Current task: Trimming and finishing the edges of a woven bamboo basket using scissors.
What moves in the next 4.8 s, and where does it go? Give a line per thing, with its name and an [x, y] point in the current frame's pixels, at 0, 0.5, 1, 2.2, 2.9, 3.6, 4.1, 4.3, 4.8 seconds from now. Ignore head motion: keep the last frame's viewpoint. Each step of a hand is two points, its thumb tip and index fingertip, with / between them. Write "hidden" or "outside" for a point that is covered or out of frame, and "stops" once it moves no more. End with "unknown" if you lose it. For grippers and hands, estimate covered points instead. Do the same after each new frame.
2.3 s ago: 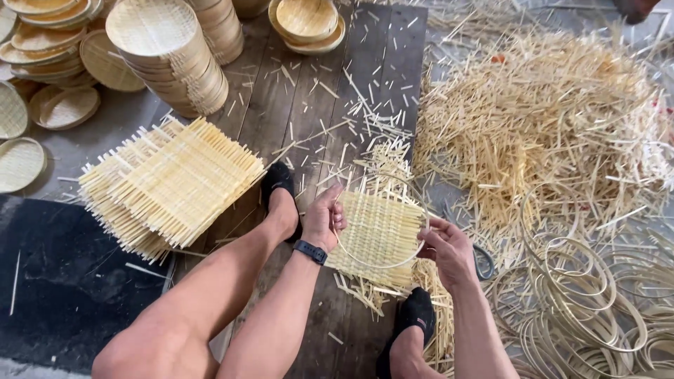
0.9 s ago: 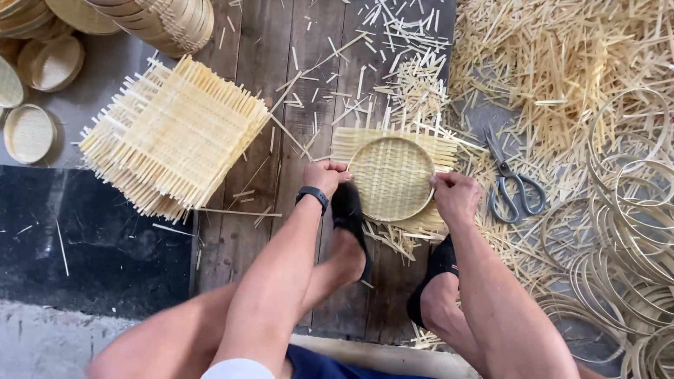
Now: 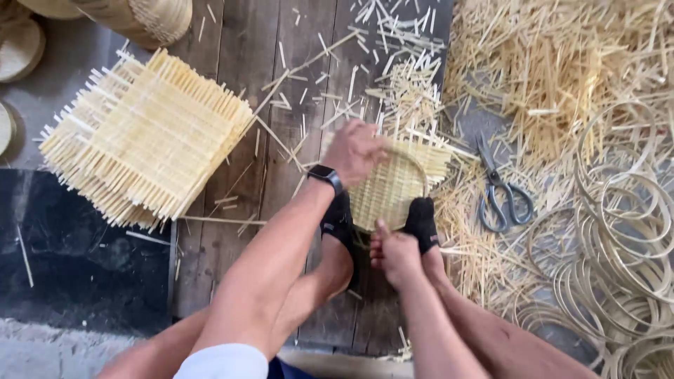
woven bamboo mat: [388, 187] [393, 195] [390, 189] [379, 187] [376, 191] [404, 171] [409, 161] [411, 157] [410, 167]
large metal scissors: [497, 189] [497, 189] [497, 189] [497, 189] [497, 189] [484, 186] [480, 228] [460, 226] [467, 176]
round wooden mold: hidden hidden hidden hidden hidden [403, 170] [411, 161] [413, 157] [412, 167]
left hand: [379, 147]/[377, 145] [386, 144]/[392, 145] [389, 144]/[388, 138] [372, 146]/[371, 147] [370, 139]/[360, 143] [394, 204]/[418, 177] [423, 182]/[424, 138] [431, 174]/[405, 122] [432, 184]/[406, 137]
right hand: [377, 222]/[377, 239] [384, 231]/[381, 243] [389, 224]/[386, 217] [382, 210]/[386, 219] [467, 122]/[454, 125] [492, 210]/[513, 192] [476, 224]/[484, 234] [461, 230]/[481, 220] [476, 182]/[504, 169]

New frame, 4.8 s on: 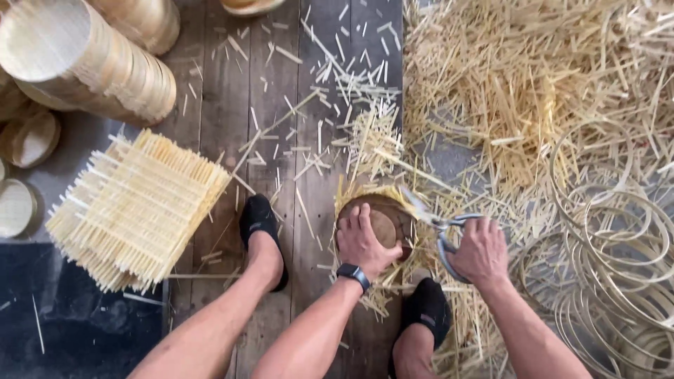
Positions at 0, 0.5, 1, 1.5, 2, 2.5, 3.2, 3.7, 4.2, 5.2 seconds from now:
woven bamboo mat: [375, 227] [381, 232] [381, 231] [381, 234] [380, 234] [380, 234] [378, 227] hidden hidden [373, 267]
large metal scissors: [442, 227] [429, 224] [436, 224] [451, 226] [448, 231] [444, 228] [429, 222] hidden hidden [486, 248]
round wooden mold: [374, 230] [378, 235] [379, 233] [380, 236] [378, 236] [378, 237] [376, 229] hidden hidden [369, 266]
left hand: [397, 244]/[364, 203] [388, 262]/[382, 211] [396, 249]/[383, 204] [382, 273]/[399, 218] [397, 263]/[383, 209] [388, 267]/[398, 221] [389, 253]/[383, 208] unknown
right hand: [443, 238]/[470, 222] [431, 232]/[454, 219] [439, 232]/[463, 223] [451, 233]/[474, 232] [462, 239]/[473, 233] [447, 241]/[470, 232] [433, 230]/[456, 218] unknown

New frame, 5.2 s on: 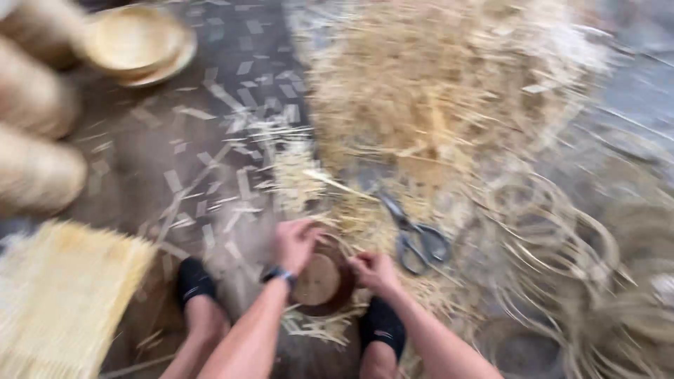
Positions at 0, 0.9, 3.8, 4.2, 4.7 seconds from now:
woven bamboo mat: [320, 274] [317, 262] outside stops
round wooden mold: [320, 277] [316, 259] [280, 268] stops
woven bamboo mat: [68, 300] [68, 300] [37, 289] [47, 292] [59, 282]
left hand: [314, 226]/[307, 227] [297, 280]/[298, 278] [87, 297]/[74, 285] [98, 267]/[55, 246] [125, 293]/[65, 277]

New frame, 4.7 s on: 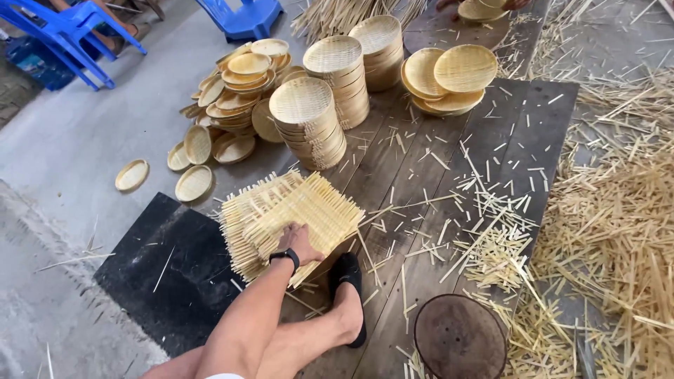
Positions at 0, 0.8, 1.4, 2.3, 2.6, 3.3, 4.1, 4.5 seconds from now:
woven bamboo mat: [305, 224] [460, 338] [470, 339] [470, 338] [480, 343] stops
thin bamboo hoop: hidden hidden hidden hidden outside outside [534, 327] [506, 363]
left hand: [322, 257]/[302, 222] [424, 377]/[449, 370] [422, 320]/[418, 309] [431, 374]/[430, 373] [438, 378]/outside [520, 344]/[540, 372] [456, 268]/[470, 288] [473, 281]/[459, 296]

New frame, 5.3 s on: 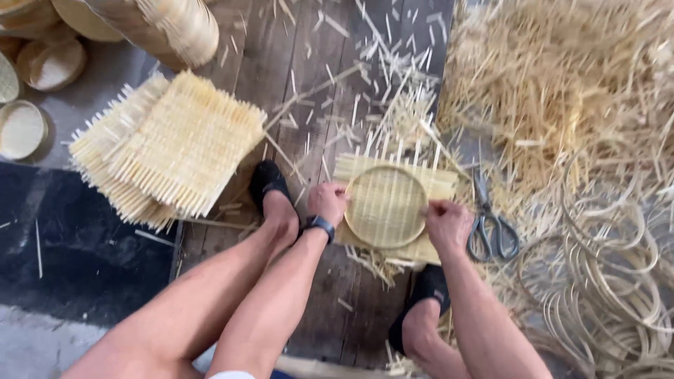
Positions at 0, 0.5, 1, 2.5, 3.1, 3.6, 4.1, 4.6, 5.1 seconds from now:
large metal scissors: [487, 221] [487, 221] [487, 221] [487, 221] [487, 221] [487, 221] [477, 209] [473, 227] [433, 237]
woven bamboo mat: [392, 207] [392, 207] [392, 207] [390, 203] [389, 201] [391, 210] [396, 188] [396, 185] [392, 193]
left hand: [347, 194]/[346, 190] [349, 197]/[346, 192] [351, 199]/[347, 195] [393, 169]/[395, 170] [381, 161]/[372, 175] [390, 180]/[387, 170] [378, 232]/[389, 211] [395, 223]/[403, 177] [399, 224]/[380, 175]
right hand: [425, 212]/[430, 207] [427, 213]/[434, 209] [429, 213]/[435, 210] [406, 176]/[405, 172] [412, 167]/[412, 180] [578, 189]/[573, 188] [468, 239]/[492, 224] [449, 236]/[459, 247] [416, 239]/[423, 258]

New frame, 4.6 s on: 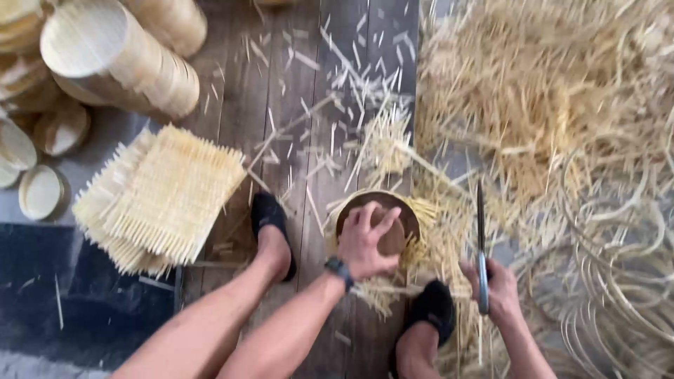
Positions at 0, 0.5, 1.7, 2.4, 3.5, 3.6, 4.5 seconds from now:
large metal scissors: [481, 258] [435, 272] [455, 247] [455, 242] [449, 239] [460, 241] [460, 246]
round wooden mold: [377, 225] [379, 233] [382, 240] [388, 237] [393, 243] [385, 240] [388, 240]
woven bamboo mat: [379, 225] [379, 232] [382, 238] [386, 235] [393, 240] stops
left hand: [392, 258]/[396, 210] [397, 258]/[373, 209] [372, 264]/[404, 232] [398, 263]/[384, 211] [406, 262]/[398, 218] [400, 265]/[396, 220] [394, 267]/[403, 219]
right hand: [457, 268]/[470, 278] [417, 274]/[428, 294] [457, 253]/[486, 247] [471, 249]/[484, 246] [458, 246]/[478, 237] [471, 249]/[485, 244] [473, 250]/[483, 254]

